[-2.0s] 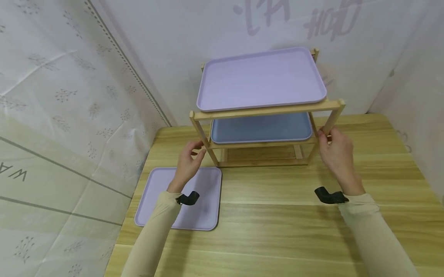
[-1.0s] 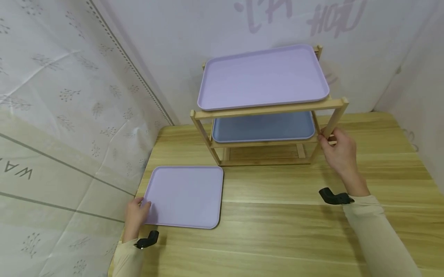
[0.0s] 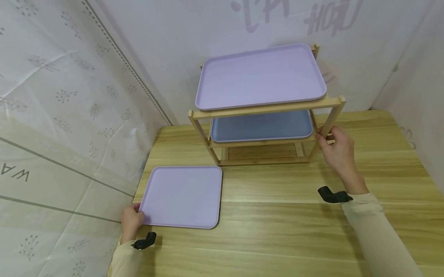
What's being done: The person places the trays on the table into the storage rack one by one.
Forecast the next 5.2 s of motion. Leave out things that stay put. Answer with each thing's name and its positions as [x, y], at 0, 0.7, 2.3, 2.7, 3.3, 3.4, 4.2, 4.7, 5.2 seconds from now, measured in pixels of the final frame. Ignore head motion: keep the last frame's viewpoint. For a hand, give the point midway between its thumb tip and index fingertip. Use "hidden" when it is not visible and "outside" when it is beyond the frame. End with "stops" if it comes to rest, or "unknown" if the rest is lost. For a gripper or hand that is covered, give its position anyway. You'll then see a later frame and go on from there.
light purple plastic tray: [182, 196] [182, 195] [196, 197] [204, 199] [216, 199] [218, 199] [240, 203] [250, 203] [259, 198]
left hand: [131, 211] [134, 205] [149, 205] [158, 206] unknown

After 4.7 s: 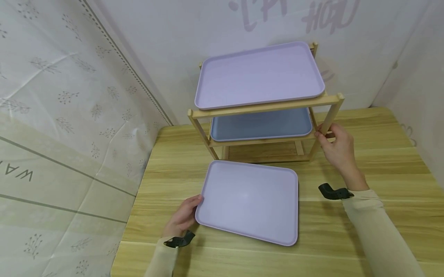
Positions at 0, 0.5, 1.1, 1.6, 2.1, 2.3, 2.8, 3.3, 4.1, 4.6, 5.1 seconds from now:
light purple plastic tray: [250, 201] [259, 196] [262, 183] [263, 174] [265, 167] [264, 165] [264, 161] [265, 159] stops
left hand: [199, 198] [209, 193] [214, 188] [216, 182] [219, 176] [219, 173] [218, 169] [221, 167] [227, 185] stops

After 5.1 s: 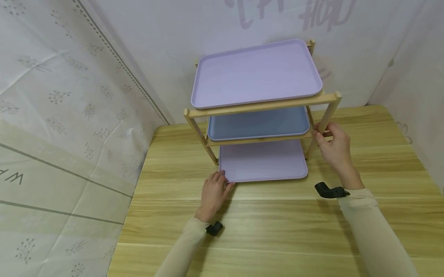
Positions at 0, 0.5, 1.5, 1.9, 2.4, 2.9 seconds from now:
light purple plastic tray: [262, 155] [262, 151] [260, 147] stops
left hand: [224, 184] [225, 175] [225, 164] [225, 162] stops

